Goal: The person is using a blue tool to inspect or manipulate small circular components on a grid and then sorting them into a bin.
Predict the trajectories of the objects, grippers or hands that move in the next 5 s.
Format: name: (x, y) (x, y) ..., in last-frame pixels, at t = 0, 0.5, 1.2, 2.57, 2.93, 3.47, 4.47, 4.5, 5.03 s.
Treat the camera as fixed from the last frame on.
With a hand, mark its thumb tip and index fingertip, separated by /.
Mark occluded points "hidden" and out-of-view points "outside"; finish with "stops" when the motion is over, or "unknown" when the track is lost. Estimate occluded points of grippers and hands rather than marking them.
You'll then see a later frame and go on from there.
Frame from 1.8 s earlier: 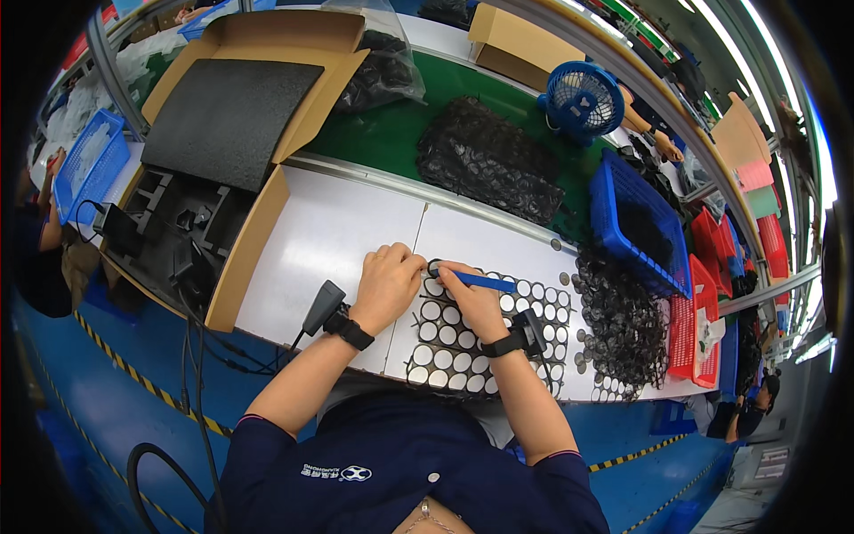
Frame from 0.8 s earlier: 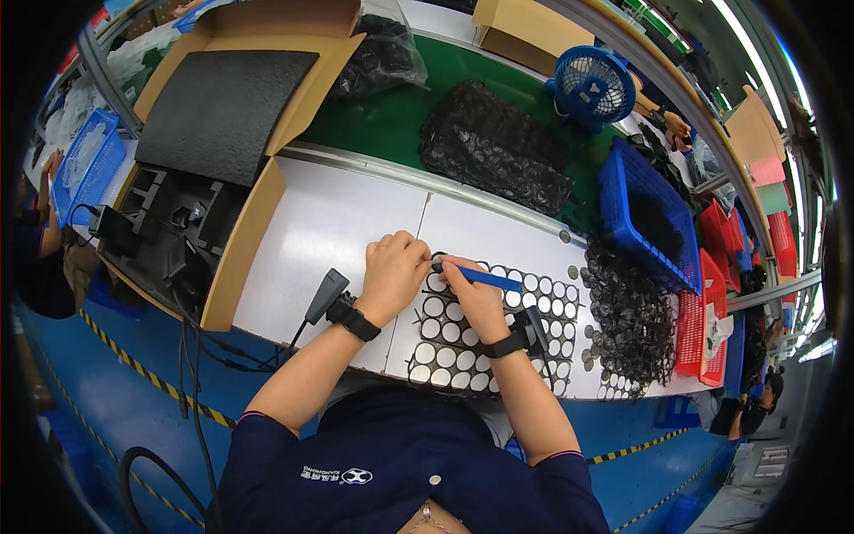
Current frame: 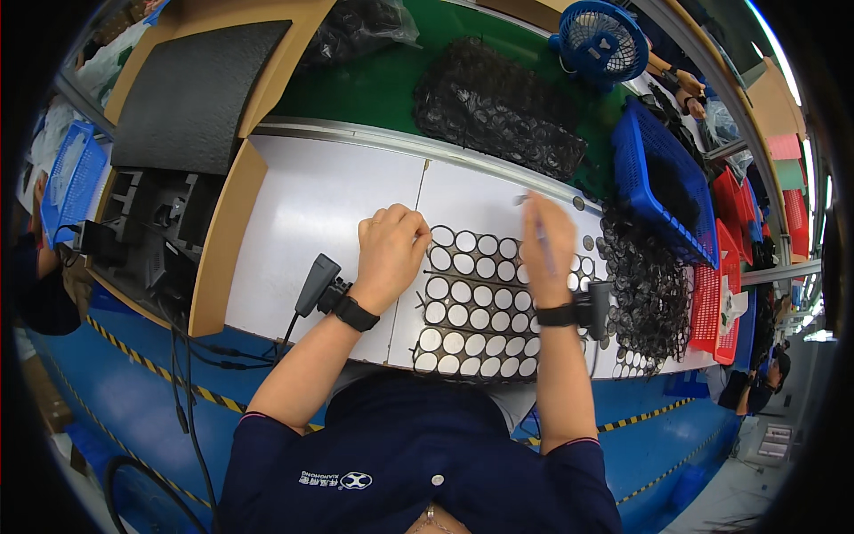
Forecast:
blue tweezers: (543, 243) (619, 315) (475, 292) (482, 281) (482, 289) (484, 274) (586, 313) (593, 319) (617, 376)
left hand: (426, 237)/(424, 236) (424, 233)/(424, 229) (429, 239)/(425, 234) (428, 238)/(425, 235) (428, 238)/(425, 235) (429, 237)/(430, 229) (419, 226)/(422, 217) (419, 222)/(420, 214) (469, 264)/(477, 251)
right hand: (530, 216)/(533, 203) (592, 284)/(590, 277) (451, 272)/(447, 251) (457, 264)/(452, 242) (455, 272)/(449, 250) (460, 260)/(453, 239) (570, 294)/(563, 276) (580, 300)/(573, 283) (602, 353)/(598, 350)

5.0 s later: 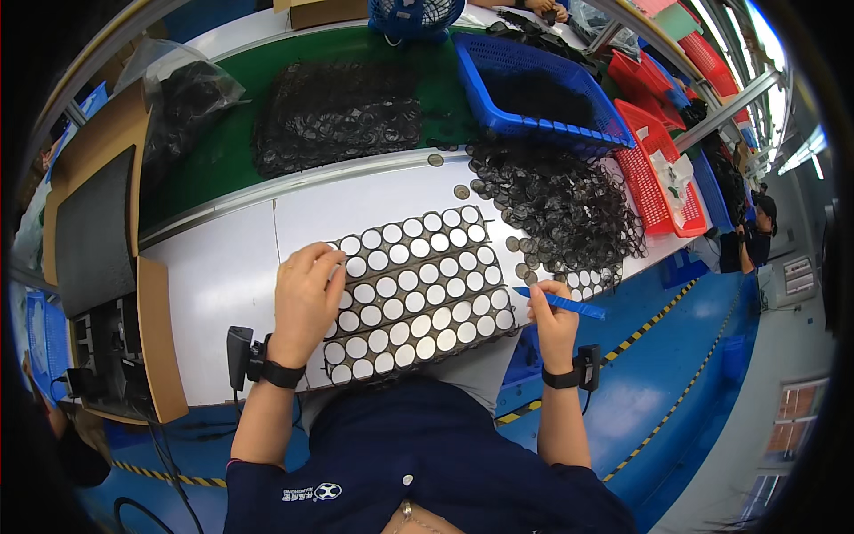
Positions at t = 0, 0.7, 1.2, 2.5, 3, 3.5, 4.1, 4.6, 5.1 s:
blue tweezers: (563, 303) (537, 310) (526, 306) (522, 288) (489, 306) (522, 257) (521, 260) (514, 256) (520, 237)
left hand: (339, 271)/(339, 257) (451, 306)/(461, 291) (462, 316)/(471, 288) (454, 303)/(461, 273) (453, 305)/(460, 274) (454, 297)/(456, 265) (452, 296)/(451, 259) (452, 295)/(451, 260) (448, 280)/(447, 244)
right hand: (534, 289)/(530, 287) (512, 291)/(506, 279) (497, 289)/(492, 279) (490, 271)/(486, 262) (479, 276)/(477, 257) (489, 242)/(484, 234) (486, 247)/(480, 238) (495, 235)/(496, 218) (485, 221)/(477, 215)

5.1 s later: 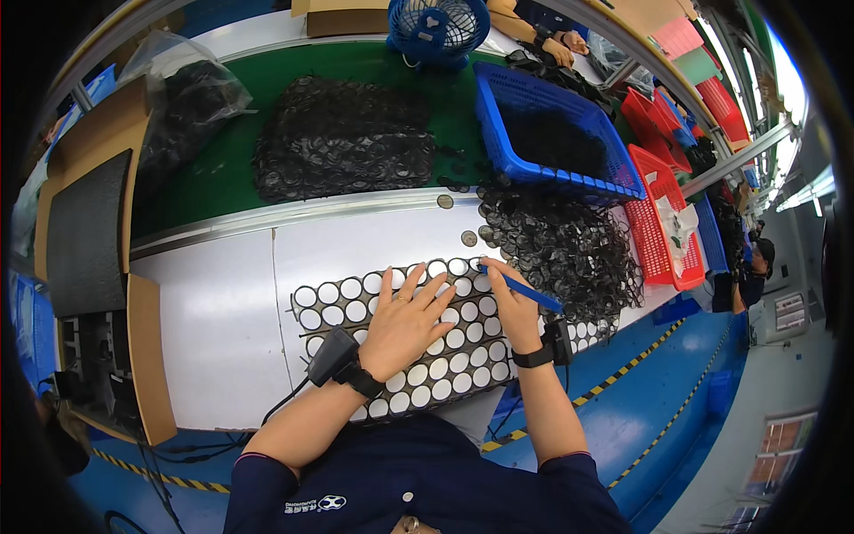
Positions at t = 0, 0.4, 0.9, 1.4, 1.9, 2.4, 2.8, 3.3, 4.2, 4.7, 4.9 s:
blue tweezers: (524, 290) (524, 288) (506, 297) (515, 296) (499, 295) (525, 300) (503, 315) (474, 335) (508, 343) (543, 338) (513, 365)
left hand: (448, 326)/(451, 290) (447, 327)/(450, 291) (447, 327)/(450, 290) (447, 322)/(447, 285) (447, 322)/(445, 285) (443, 321)/(445, 289) (441, 327)/(447, 300) (440, 327)/(446, 300) (436, 336)/(451, 319) (436, 337)/(452, 322) (438, 348)/(457, 337)
right hand: (491, 271)/(484, 262) (490, 271)/(482, 263) (477, 276)/(475, 266) (484, 274)/(479, 264) (462, 280)/(459, 269) (493, 278)/(488, 267) (469, 298)/(464, 288) (460, 304)/(458, 287) (473, 326)/(470, 314) (519, 313)/(515, 300) (485, 344)/(479, 332)

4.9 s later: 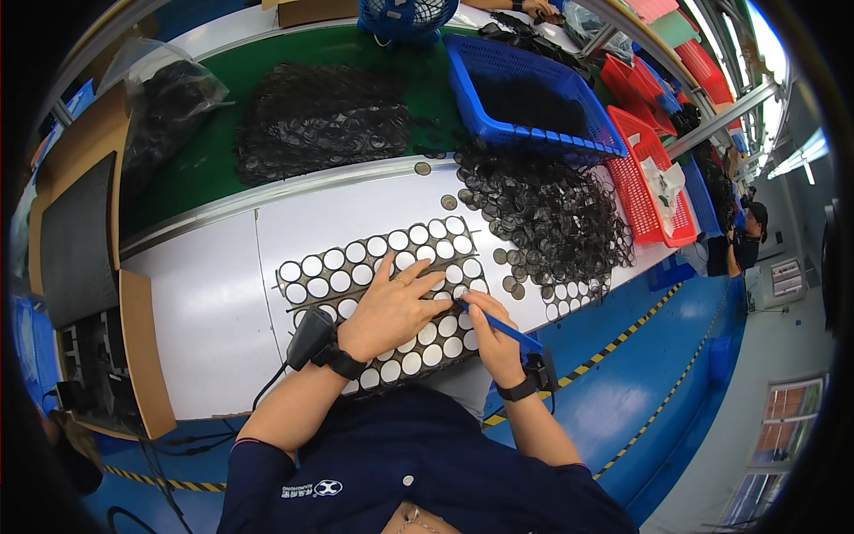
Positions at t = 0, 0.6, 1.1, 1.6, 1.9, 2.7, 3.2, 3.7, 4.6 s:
blue tweezers: (504, 328) (477, 347) (537, 311) (495, 326) (492, 327) (473, 349) (493, 305) (485, 305) (474, 276)
right hand: (474, 308)/(467, 297) (457, 312)/(457, 296) (518, 277)/(513, 264) (459, 311)/(454, 299) (453, 317)/(448, 305) (445, 323)/(441, 307) (459, 288)/(451, 278) (446, 295)/(441, 284) (438, 266)/(431, 257)

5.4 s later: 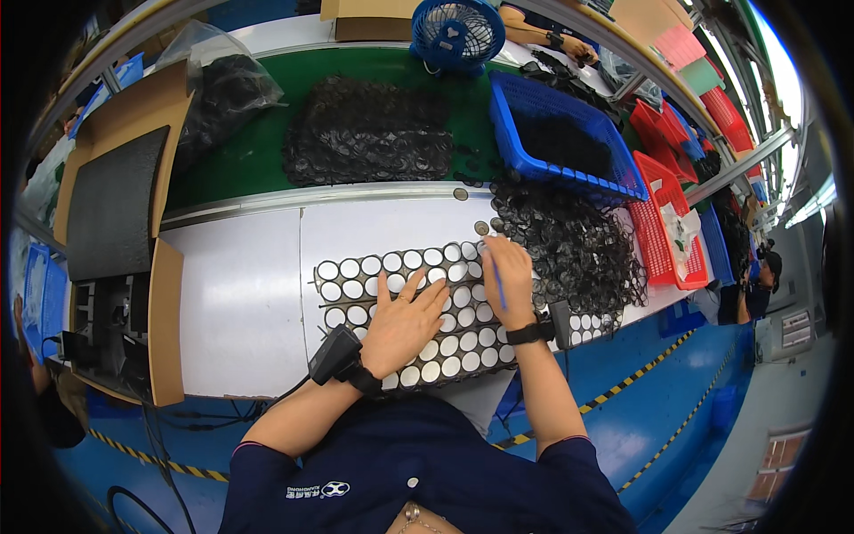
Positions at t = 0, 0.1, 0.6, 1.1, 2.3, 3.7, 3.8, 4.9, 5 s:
blue tweezers: (498, 282) (524, 263) (496, 274) (478, 293) hidden (498, 324) (491, 339) (505, 303) (497, 296)
left hand: (437, 321)/(442, 290) (438, 319)/(443, 290) (438, 302)/(439, 273) (437, 304)/(438, 275) (436, 307)/(438, 277) (423, 335)/(425, 306) (428, 355)/(432, 325) (426, 363)/(433, 334) (426, 364)/(434, 335)
right hand: (478, 260)/(481, 243) (494, 247)/(495, 233) (461, 264)/(456, 255) (453, 272)/(451, 259) (559, 128)/(559, 135) (463, 314)/(459, 304) (459, 325)/(455, 315) (479, 284)/(477, 267) (475, 278)/(472, 262)

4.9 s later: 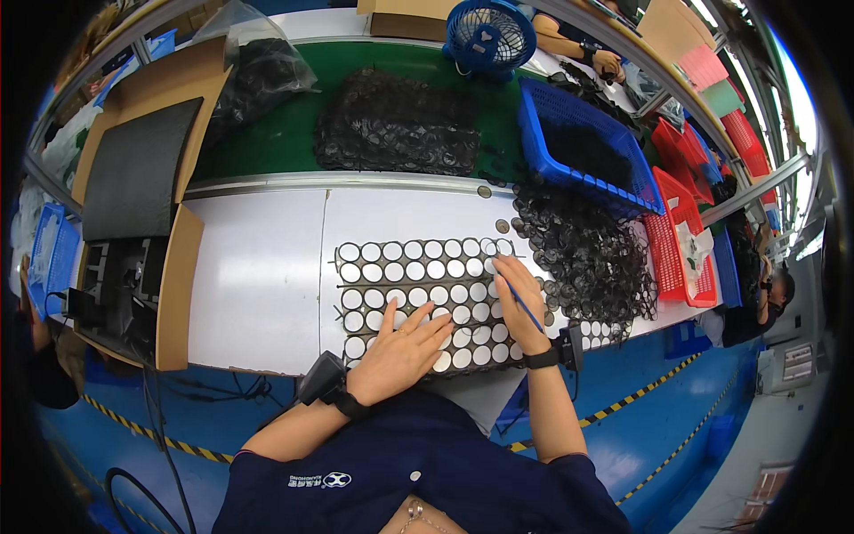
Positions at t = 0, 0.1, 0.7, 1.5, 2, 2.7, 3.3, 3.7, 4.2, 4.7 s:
blue tweezers: (520, 300) (514, 293) (521, 350) (512, 350) (508, 352) (483, 372) (513, 322) (503, 322) (522, 285) (494, 291)
right hand: (497, 280)/(496, 263) (494, 274)/(492, 258) (489, 332)/(479, 319) (477, 335)/(468, 321) (475, 338)/(465, 322) (461, 342)/(455, 323) (480, 304)/(474, 293) (466, 309)/(462, 300) (488, 268)/(485, 257) (459, 281)/(454, 273)

